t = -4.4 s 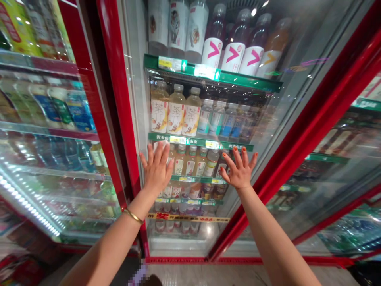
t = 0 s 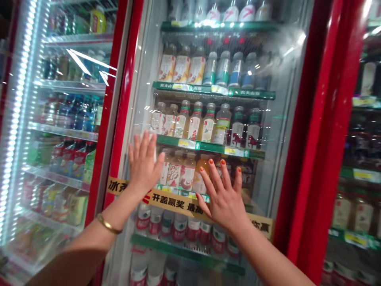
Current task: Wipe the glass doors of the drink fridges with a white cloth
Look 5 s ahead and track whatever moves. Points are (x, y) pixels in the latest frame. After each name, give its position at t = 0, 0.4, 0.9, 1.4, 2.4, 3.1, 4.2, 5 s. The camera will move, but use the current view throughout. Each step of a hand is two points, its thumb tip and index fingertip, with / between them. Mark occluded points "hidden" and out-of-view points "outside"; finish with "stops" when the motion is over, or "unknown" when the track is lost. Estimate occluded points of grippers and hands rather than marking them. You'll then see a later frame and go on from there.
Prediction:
white cloth: (146, 145) (161, 148) (187, 152) (132, 179) (136, 195) (176, 239) (200, 201) (210, 238)
left hand: (165, 159)/(158, 137) (174, 170)/(175, 149) (190, 171)/(197, 149) (153, 197)/(142, 177) (155, 217)/(141, 199) (189, 253)/(189, 230) (211, 231)/(220, 209) (219, 266)/(228, 246)
right hand: (196, 192)/(199, 169) (213, 184)/(222, 157) (227, 177)/(235, 154) (232, 229)/(238, 210) (209, 236)/(214, 221) (211, 244)/(215, 226) (234, 255)/(247, 235) (224, 260)/(234, 237)

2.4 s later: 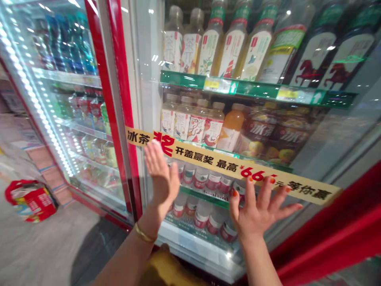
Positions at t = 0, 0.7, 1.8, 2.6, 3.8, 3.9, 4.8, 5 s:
white cloth: (155, 149) (199, 190) (228, 159) (233, 192) (220, 189) (219, 191) (282, 186) (223, 194)
left hand: (176, 170)/(160, 152) (212, 202)/(214, 185) (238, 188)/(255, 169) (241, 214)/(253, 201) (210, 196)/(204, 175) (211, 198)/(207, 175) (198, 172)/(197, 154) (198, 172)/(197, 153)
right hand: (234, 192)/(247, 180) (236, 198)/(247, 186) (263, 211)/(289, 198) (248, 212)/(268, 197) (208, 205)/(215, 175) (222, 200)/(229, 180) (249, 191)/(287, 180) (229, 195)/(242, 180)

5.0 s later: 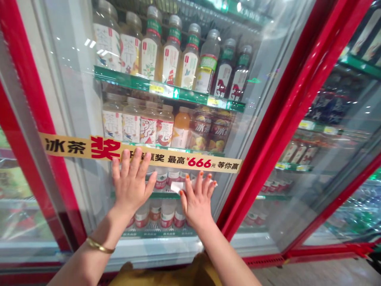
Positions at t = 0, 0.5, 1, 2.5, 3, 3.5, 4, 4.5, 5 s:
white cloth: (179, 188) (186, 174) (188, 163) (104, 155) (91, 162) (144, 147) (199, 148) (213, 154) (199, 143)
left hand: (154, 173)/(148, 155) (184, 173)/(186, 153) (169, 174)/(165, 153) (101, 181)/(82, 160) (103, 184)/(88, 167) (133, 155)/(124, 130) (179, 166)/(180, 143) (195, 174)/(200, 155) (170, 167)/(172, 147)
right hand: (185, 186)/(191, 171) (189, 178)/(199, 163) (190, 172)/(201, 156) (117, 170)/(108, 145) (107, 175)/(94, 150) (147, 163)/(149, 137) (196, 159)/(210, 140) (207, 164)/(226, 150) (190, 158)/(210, 139)

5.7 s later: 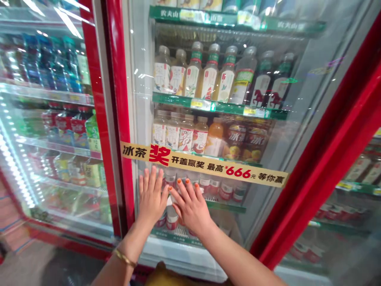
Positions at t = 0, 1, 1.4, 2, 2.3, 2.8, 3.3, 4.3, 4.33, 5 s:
white cloth: (173, 199) (180, 165) (165, 174) (218, 161) (244, 177) (248, 164) (275, 166) (242, 152) (251, 157) (228, 183)
left hand: (165, 184)/(160, 168) (158, 183)/(158, 168) (156, 172)/(154, 152) (173, 162)/(165, 143) (194, 168)/(193, 149) (194, 157)/(185, 137) (193, 159)/(186, 139) (197, 158)/(193, 136) (197, 159)/(193, 137) (201, 172)/(203, 153)
right hand: (172, 197)/(169, 179) (170, 184)/(159, 171) (168, 189)/(162, 169) (199, 181)/(198, 162) (211, 183)/(227, 164) (232, 172)/(230, 158) (266, 179)/(289, 160) (228, 167)/(234, 148) (231, 165)/(240, 146) (211, 182)/(212, 164)

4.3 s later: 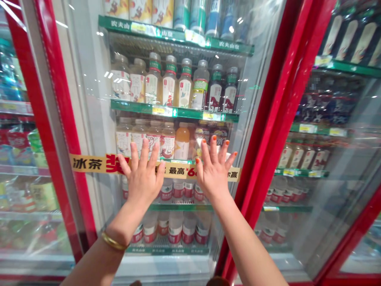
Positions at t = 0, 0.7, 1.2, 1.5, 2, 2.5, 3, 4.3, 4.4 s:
white cloth: (210, 157) (192, 184) (208, 189) (220, 154) (217, 151) (196, 147) (186, 166) (147, 189) (149, 177)
left hand: (161, 164)/(154, 143) (167, 177)/(165, 158) (182, 181)/(186, 164) (192, 172)/(195, 153) (176, 160)/(173, 139) (160, 171)/(159, 153) (140, 178)/(130, 160) (123, 210)/(115, 193) (125, 200)/(115, 184)
right hand: (194, 167)/(198, 149) (177, 185)/(175, 168) (194, 191)/(196, 174) (209, 167)/(219, 150) (205, 167)/(219, 150) (186, 167)/(191, 147) (169, 175)/(171, 156) (133, 207)/(129, 188) (137, 198)/(136, 179)

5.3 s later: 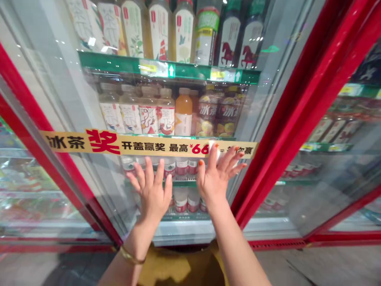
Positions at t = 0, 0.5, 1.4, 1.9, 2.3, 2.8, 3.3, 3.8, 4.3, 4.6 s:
white cloth: (218, 153) (230, 154) (218, 170) (215, 127) (219, 133) (222, 124) (197, 122) (144, 82) (131, 47) (125, 130)
left hand: (168, 181)/(162, 165) (187, 178)/(187, 161) (191, 181)/(192, 165) (191, 129)/(199, 99) (190, 130)/(200, 99) (198, 131)/(212, 96) (184, 135)/(189, 102) (150, 129)/(139, 92) (135, 128)/(124, 94) (133, 142)/(121, 116)
right hand: (197, 169)/(209, 153) (207, 171)/(226, 156) (204, 180)/(207, 165) (212, 146)/(217, 120) (205, 154)/(211, 128) (209, 148)/(219, 120) (193, 146)/(191, 118) (159, 127)/(148, 94) (144, 107)/(124, 68) (140, 153)/(121, 131)

